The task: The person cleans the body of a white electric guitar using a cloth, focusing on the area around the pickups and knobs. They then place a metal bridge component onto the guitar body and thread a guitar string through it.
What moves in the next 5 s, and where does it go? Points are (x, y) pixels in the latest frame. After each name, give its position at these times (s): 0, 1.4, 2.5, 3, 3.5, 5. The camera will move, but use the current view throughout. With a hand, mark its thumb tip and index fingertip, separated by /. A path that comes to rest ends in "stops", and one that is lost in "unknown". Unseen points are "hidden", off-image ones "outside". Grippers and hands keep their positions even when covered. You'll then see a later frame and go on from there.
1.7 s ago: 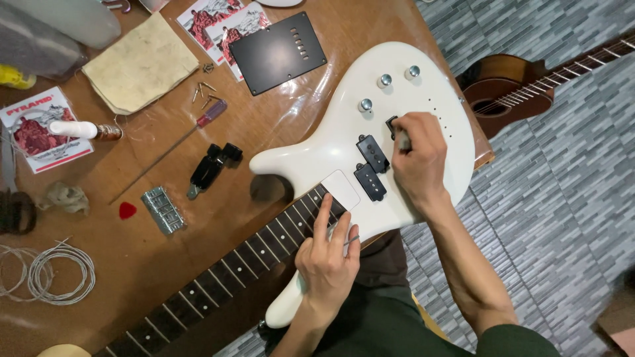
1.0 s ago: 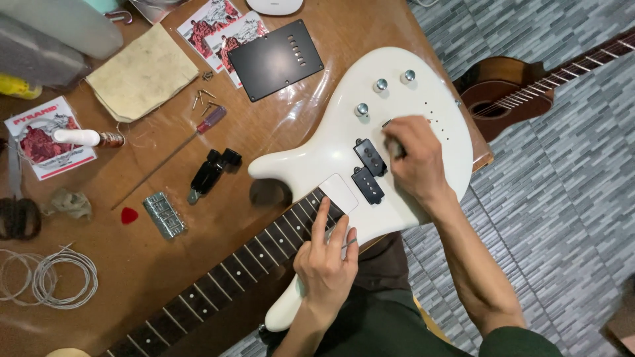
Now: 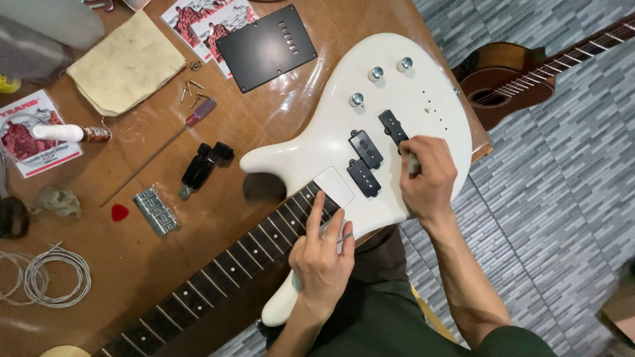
grey-green cleaning cloth: (412, 164) (420, 174) (432, 168) (427, 166) (424, 155) (426, 168)
right hand: (408, 151)/(401, 147) (415, 162)/(412, 155) (419, 153)/(416, 149) (417, 152)/(415, 148) (414, 142)/(413, 140) (413, 153)/(411, 149)

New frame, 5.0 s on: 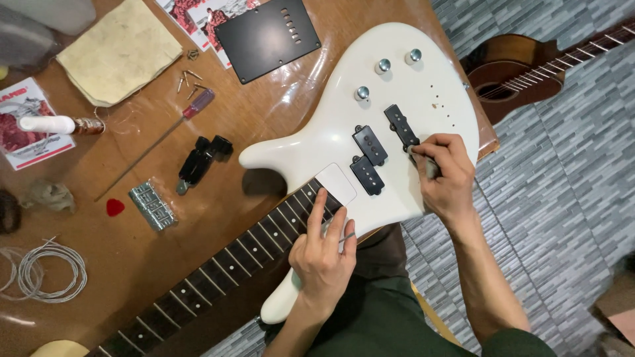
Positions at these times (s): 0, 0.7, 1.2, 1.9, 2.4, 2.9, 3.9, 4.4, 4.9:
grey-green cleaning cloth: (431, 167) (434, 152) (420, 176) (421, 174) (452, 170) (433, 163) (419, 169) (442, 165) (436, 164)
right hand: (418, 151)/(416, 146) (422, 138)/(419, 136) (420, 159)/(415, 153) (417, 157)/(411, 154) (430, 158)/(432, 156) (426, 149)/(426, 140) (417, 156)/(415, 149) (428, 149)/(428, 146) (426, 150)/(427, 144)

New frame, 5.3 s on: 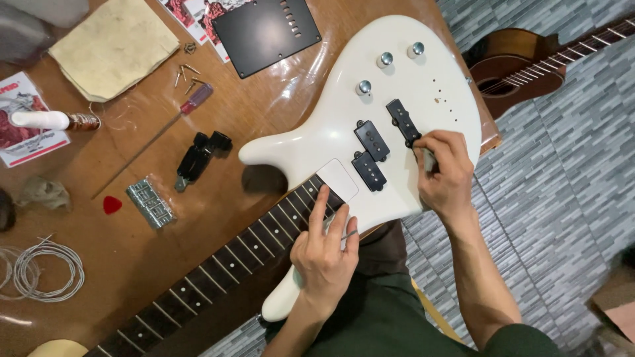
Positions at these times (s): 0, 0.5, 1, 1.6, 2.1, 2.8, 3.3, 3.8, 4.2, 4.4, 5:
grey-green cleaning cloth: (429, 161) (429, 150) (430, 163) (429, 162) (432, 154) (426, 148) (422, 139) (461, 139) (397, 127) (408, 149) (420, 172)
right hand: (419, 144)/(419, 141) (424, 138)/(425, 132) (421, 148)/(420, 143) (422, 147)/(423, 142) (425, 140)/(424, 135) (415, 132)/(414, 129) (413, 125)/(414, 121) (444, 125)/(443, 122) (400, 134)/(402, 111) (419, 163)/(419, 144) (438, 186)/(433, 168)

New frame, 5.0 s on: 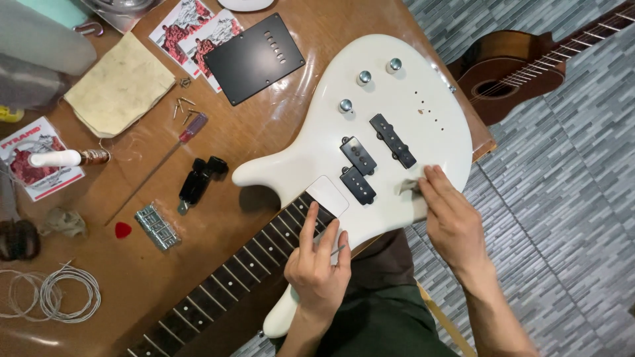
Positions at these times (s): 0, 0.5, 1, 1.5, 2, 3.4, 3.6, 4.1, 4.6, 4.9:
grey-green cleaning cloth: (410, 185) (468, 146) (394, 116) (392, 120) (382, 109) (407, 171) (450, 175) (402, 152) (395, 144) (378, 124)
small green-handled screwdriver: hidden hidden hidden hidden hidden hidden hidden hidden (412, 162) (426, 167)
right hand: (430, 198)/(422, 180) (465, 151)/(479, 134) (390, 145)/(365, 122) (390, 150)/(370, 133) (389, 139)/(369, 118) (407, 187)/(407, 179) (477, 172)/(469, 158) (392, 154)/(393, 143) (398, 141)/(392, 138) (380, 129)/(378, 123)

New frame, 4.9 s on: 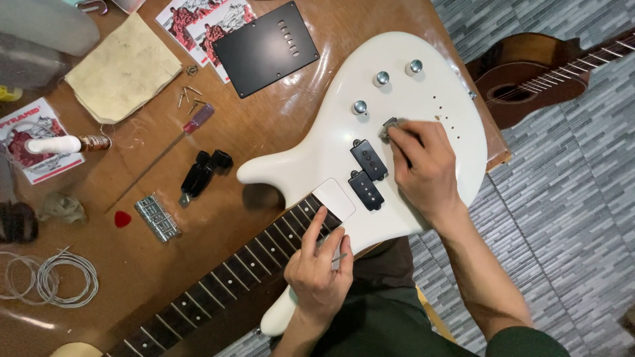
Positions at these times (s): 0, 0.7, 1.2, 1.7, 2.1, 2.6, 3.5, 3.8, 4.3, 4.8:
grey-green cleaning cloth: (391, 130) (444, 162) (401, 124) (413, 151) (449, 132) (451, 136) (422, 166) (352, 254) (357, 244) (369, 245)
small green-handled screwdriver: (437, 179) (470, 191) hidden hidden hidden (466, 168) (451, 193) (436, 210) (408, 239) (397, 186)
left hand: (344, 235)/(340, 232) (343, 236)/(341, 234) (344, 237)/(341, 236) (343, 236)/(341, 236) (342, 234)/(340, 234) (342, 234)/(340, 235) (345, 237)/(339, 232) (336, 254)/(348, 230) (355, 243)/(351, 229) (352, 251)/(358, 233)
right hand: (393, 136)/(392, 129) (451, 177)/(448, 164) (411, 137)/(394, 128) (421, 166)/(418, 154) (455, 146)/(451, 137) (460, 150)/(457, 143) (433, 178)/(432, 165) (352, 260)/(347, 253) (420, 235)/(416, 232) (393, 179)/(396, 172)

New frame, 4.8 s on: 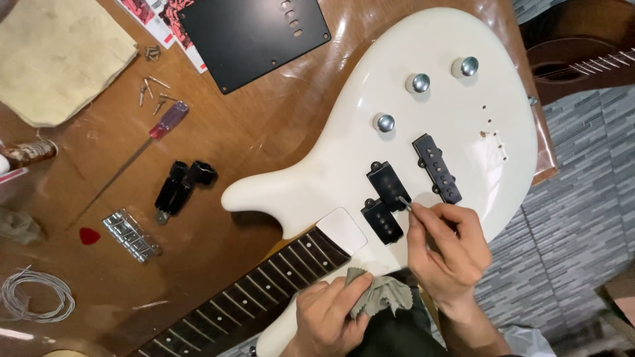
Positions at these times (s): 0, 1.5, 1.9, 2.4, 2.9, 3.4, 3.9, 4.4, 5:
grey-green cleaning cloth: (382, 294) (339, 293) (383, 178) (406, 184) (410, 130) (417, 98) (518, 101) (403, 251) (448, 219)
small green-handled screwdriver: (421, 222) (470, 227) (472, 231) (507, 230) (510, 230) (526, 214) hidden hidden hidden
left hand: (362, 302)/(368, 274) (335, 310)/(307, 266) (406, 232)/(403, 211) (423, 242)/(426, 214) (424, 199)/(442, 160) (490, 181)/(462, 114) (518, 191)/(530, 145) (444, 309)/(441, 262) (472, 283)/(484, 237)
right hand: (416, 211)/(421, 206) (460, 213)/(466, 206) (463, 211)/(465, 207) (504, 206)/(505, 201) (511, 207)/(513, 203) (526, 211)/(527, 205) (563, 239)/(571, 238) (588, 273)/(590, 271) (587, 274)/(595, 276)

